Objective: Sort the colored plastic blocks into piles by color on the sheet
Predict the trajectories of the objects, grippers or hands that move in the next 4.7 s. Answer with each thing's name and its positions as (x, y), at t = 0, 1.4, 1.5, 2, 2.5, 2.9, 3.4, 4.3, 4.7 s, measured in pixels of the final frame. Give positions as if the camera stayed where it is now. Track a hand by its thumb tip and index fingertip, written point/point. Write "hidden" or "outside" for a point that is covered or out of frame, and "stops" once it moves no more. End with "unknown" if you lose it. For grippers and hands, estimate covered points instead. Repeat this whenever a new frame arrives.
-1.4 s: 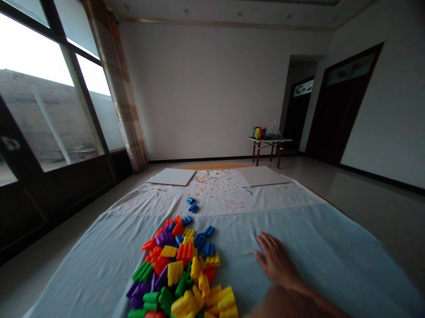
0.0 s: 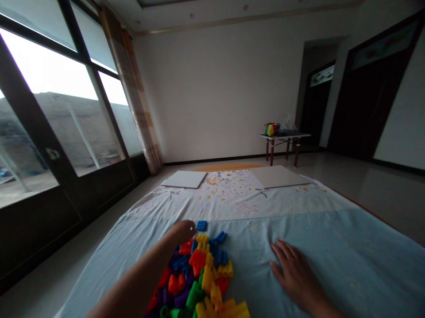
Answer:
pile of colored plastic blocks: (196, 276) (172, 308) (170, 303) (179, 306) (177, 298) (180, 292) (172, 294) (172, 284) (183, 275)
left hand: (197, 231)/(195, 225) outside outside/(241, 290) (167, 262)/(169, 244) outside (182, 307)/(185, 284) (228, 305)/(224, 266) (156, 259)/(152, 243) (176, 246)/(170, 240)

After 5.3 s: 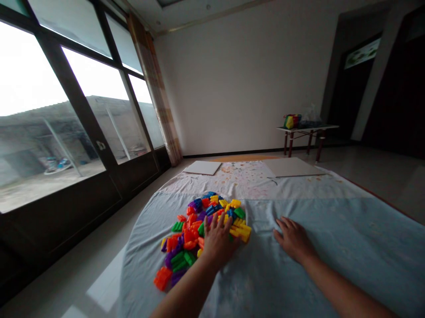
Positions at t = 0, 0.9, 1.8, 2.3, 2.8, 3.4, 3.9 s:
pile of colored plastic blocks: (201, 230) (198, 235) (195, 237) (194, 238) (188, 242) (190, 239) (190, 239)
left hand: (241, 238)/(232, 220) (237, 250)/(235, 230) (284, 288)/(288, 277) unknown

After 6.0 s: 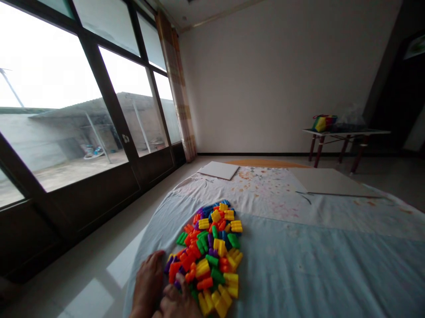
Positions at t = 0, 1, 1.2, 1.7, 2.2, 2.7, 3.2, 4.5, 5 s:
pile of colored plastic blocks: hidden (212, 244) (217, 251) (230, 258) (239, 254) (242, 253) (248, 241) (255, 251) (260, 270)
left hand: (157, 259)/(163, 253) (169, 256)/(169, 249) (172, 255)/(168, 247) (176, 253)/(168, 245) (175, 255)/(167, 245) (175, 255)/(168, 245) (175, 258)/(168, 246) (198, 240)/(197, 232) (196, 238)/(197, 230)

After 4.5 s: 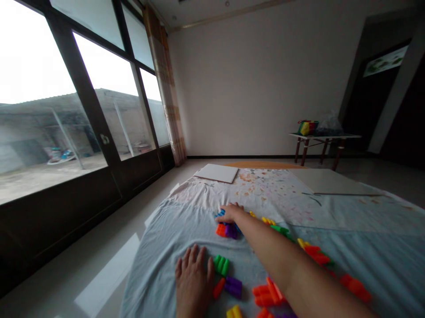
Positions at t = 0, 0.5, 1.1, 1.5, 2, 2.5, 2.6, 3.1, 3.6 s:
pile of colored plastic blocks: (272, 265) (294, 294) (300, 287) (293, 292) (300, 301) (295, 305) (302, 311) (290, 306) (292, 305)
left hand: (208, 261)/(204, 249) (205, 258)/(204, 246) (201, 258)/(201, 247) (204, 258)/(201, 246) (205, 256)/(200, 245) (204, 256)/(201, 244) (205, 255)/(201, 244) (200, 250)/(200, 243) unknown
right hand: (216, 222)/(221, 210) (270, 309)/(258, 280) outside/(235, 314) (242, 228)/(242, 221) (265, 236)/(271, 240) (272, 252)/(265, 240) (284, 276)/(273, 264) (299, 232)/(292, 228) (328, 240)/(315, 234)

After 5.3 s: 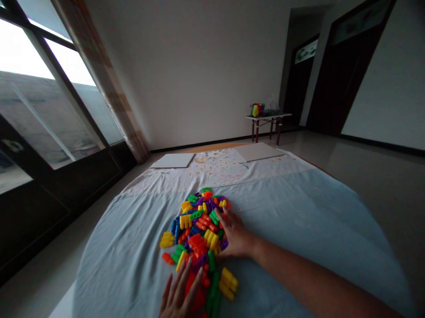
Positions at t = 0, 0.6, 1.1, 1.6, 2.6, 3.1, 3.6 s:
pile of colored plastic blocks: (199, 238) (201, 237) (199, 228) (199, 235) (198, 229) (195, 229) (188, 235)
left hand: (189, 294)/(199, 272) (195, 293)/(200, 258) (189, 245)/(182, 224) (176, 299)/(174, 268) unknown
right hand: (217, 265)/(216, 210) (233, 298)/(216, 234) (208, 244)/(211, 206) (233, 277)/(229, 239) (209, 272)/(214, 256) (225, 210)/(227, 199) (198, 214)/(206, 199)

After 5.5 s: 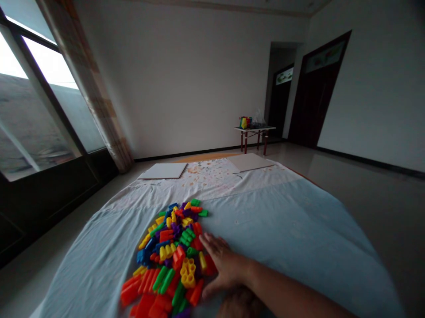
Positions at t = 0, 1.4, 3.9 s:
pile of colored plastic blocks: (171, 261) (178, 261) (183, 261)
left hand: (263, 312)/(267, 289) (195, 226)/(192, 216) (107, 293)/(109, 276)
right hand: (204, 306)/(200, 239) (249, 249)/(244, 244) (298, 229)/(299, 216)

